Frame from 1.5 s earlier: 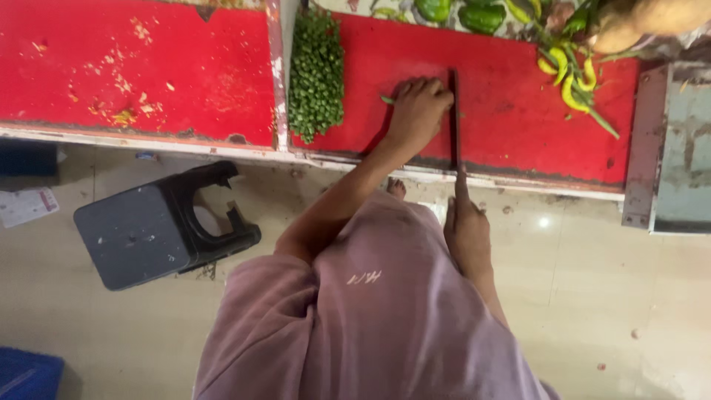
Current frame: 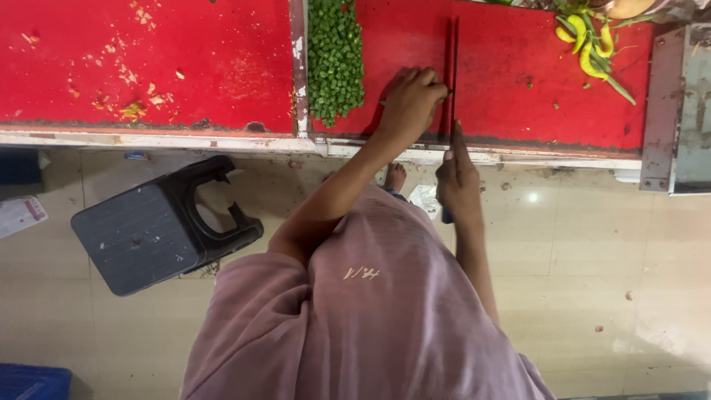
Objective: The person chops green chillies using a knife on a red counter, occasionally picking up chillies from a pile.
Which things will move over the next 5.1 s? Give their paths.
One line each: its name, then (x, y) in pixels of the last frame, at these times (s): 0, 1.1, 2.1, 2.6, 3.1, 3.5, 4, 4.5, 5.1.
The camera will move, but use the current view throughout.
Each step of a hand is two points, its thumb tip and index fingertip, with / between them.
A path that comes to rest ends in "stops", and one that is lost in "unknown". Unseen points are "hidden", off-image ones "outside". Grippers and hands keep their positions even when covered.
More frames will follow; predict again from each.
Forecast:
long kitchen knife: (455, 111) (454, 99) (443, 102) (452, 92) (441, 102) (448, 104) (442, 102) (447, 90) (440, 91)
left hand: (438, 99)/(443, 97) (435, 100)/(441, 97) (425, 103)/(430, 99) (425, 105)/(434, 100) (420, 108)/(431, 101) (425, 97)/(433, 94) (424, 110)/(435, 106) (432, 109)/(438, 98) (427, 102)/(430, 98)
right hand: (451, 156)/(459, 118) (443, 143)/(453, 111) (436, 147)/(445, 114) (445, 126)/(453, 96) (436, 142)/(444, 109) (442, 140)/(449, 108) (451, 143)/(457, 115) (444, 134)/(449, 103) (440, 131)/(446, 101)

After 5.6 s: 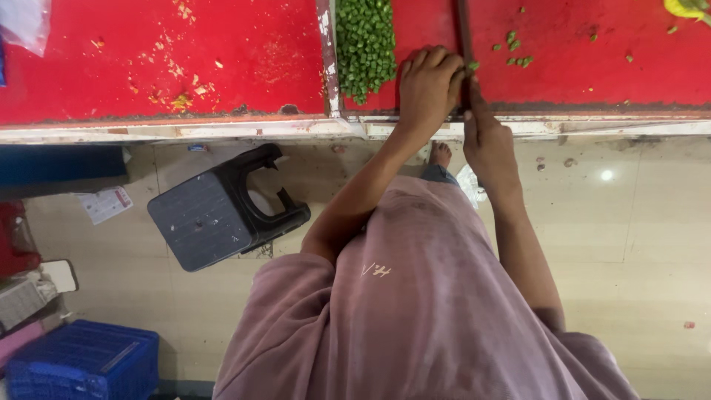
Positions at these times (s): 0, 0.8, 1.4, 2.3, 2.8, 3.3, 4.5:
left hand: (460, 72)/(459, 65) (456, 77)/(456, 73) (457, 75)/(456, 72) (453, 73)/(456, 69) (444, 80)/(454, 74) (451, 76)/(453, 74) (452, 66)/(452, 63)
right hand: (468, 112)/(473, 77) (468, 111)/(475, 79) (464, 111)/(470, 73) (464, 116)/(469, 82) (479, 107)/(477, 93) (490, 101)/(497, 66) (463, 112)/(472, 75)

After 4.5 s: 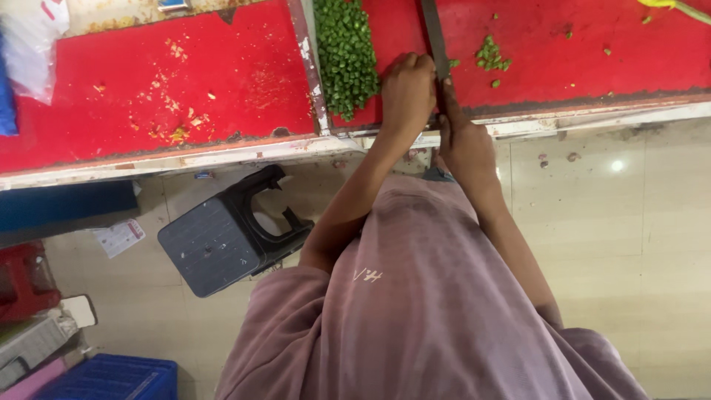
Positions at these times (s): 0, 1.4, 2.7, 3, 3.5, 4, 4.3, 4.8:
long kitchen knife: (442, 69) (441, 80) (453, 98) (454, 99) (452, 90) (452, 89) (455, 113) (460, 91)
left hand: (429, 76)/(429, 74) (432, 74)/(433, 67) (430, 73)/(439, 63) (434, 75)/(441, 64) (435, 79)/(439, 65) (441, 73)/(435, 68) (439, 66)/(436, 62) (449, 122)/(444, 106)
right hand: (443, 119)/(447, 82) (446, 114)/(445, 82) (458, 137)/(461, 107) (467, 135)/(460, 110) (458, 129)/(461, 99) (455, 128)/(460, 96) (460, 149)/(459, 121) (469, 123)/(465, 97)

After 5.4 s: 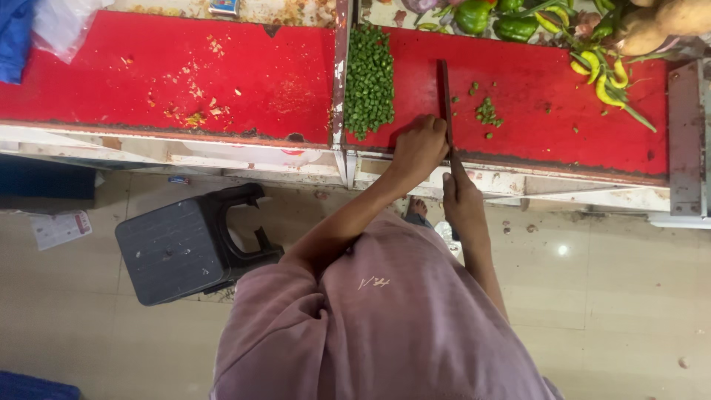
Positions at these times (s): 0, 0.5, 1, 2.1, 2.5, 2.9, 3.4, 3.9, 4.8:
long kitchen knife: (450, 142) (476, 158) (390, 122) (547, 168) (547, 167) (540, 171) (541, 169) (546, 163) (440, 152)
thin green chilli: hidden hidden hidden hidden hidden hidden (507, 28) (481, 79) (431, 116)
small batch of chopped green chilli pieces: (487, 112) (463, 116) (371, 105) hidden hidden hidden hidden hidden hidden
left hand: (444, 140)/(439, 131) (371, 190)/(367, 184) (350, 194)/(346, 187) (388, 187)/(386, 182) (480, 100)/(479, 90) (530, 5)/outside (505, 40)/(511, 13) (480, 104)/(481, 78) (425, 120)/(427, 113)
right hand: (447, 172)/(454, 144) (462, 205)/(481, 166) (386, 167)/(393, 130) (544, 217)/(552, 173) (534, 216)/(551, 173) (527, 221)/(542, 181) (524, 215)/(541, 176) (522, 212)/(542, 174) (446, 184)/(444, 160)

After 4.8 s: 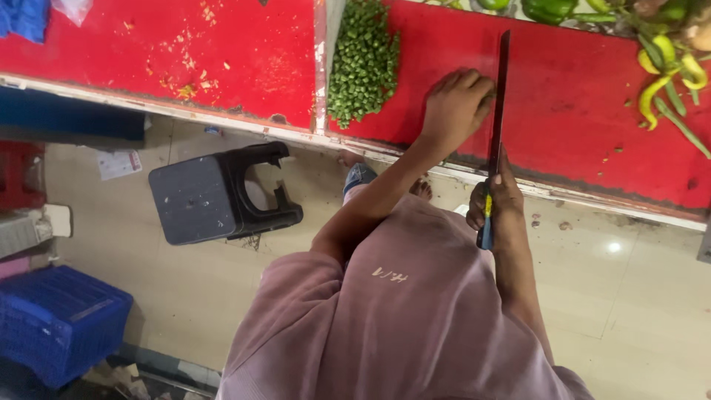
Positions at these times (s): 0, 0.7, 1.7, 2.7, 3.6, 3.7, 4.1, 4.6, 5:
long kitchen knife: (497, 136) (551, 121) (549, 152) (476, 132) (475, 106) (467, 121) (472, 110) (467, 118) (465, 97)
thin green chilli: (492, 92) (485, 89) (475, 94) hidden (465, 91) (465, 92) (463, 92) stops
left hand: (485, 97)/(487, 89) (476, 98)/(482, 91) (472, 98)/(470, 95) (464, 97)/(463, 95) (460, 100)/(459, 97) (458, 96)/(460, 93) (460, 97)/(457, 94) (458, 94)/(454, 93) (450, 100)/(447, 98)
right hand: (499, 173)/(500, 144) (545, 158)/(554, 128) (532, 199)/(541, 182) (470, 197)/(486, 149) (472, 160)/(484, 110) (463, 179)/(479, 129) (469, 171)/(482, 120) (465, 170)/(476, 120) (464, 156)/(469, 103)

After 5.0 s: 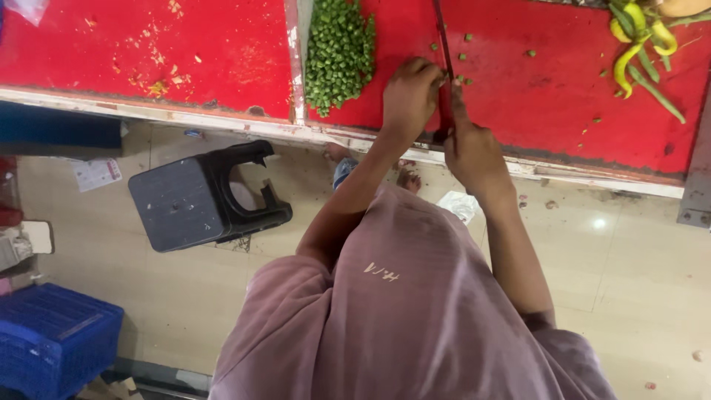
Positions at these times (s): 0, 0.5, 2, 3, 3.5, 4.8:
long kitchen knife: (452, 80) (449, 90) (446, 118) (448, 115) (450, 107) (434, 96)
left hand: (437, 83)/(434, 81) (435, 80)/(434, 78) (433, 77)/(435, 74) (433, 77)/(434, 75) (434, 77)/(435, 74) (422, 87)/(421, 83)
right hand: (452, 140)/(456, 86) (447, 147)/(457, 96) (448, 174)/(457, 122) (449, 180)/(456, 128) (451, 170)/(460, 118) (443, 164)/(444, 109)

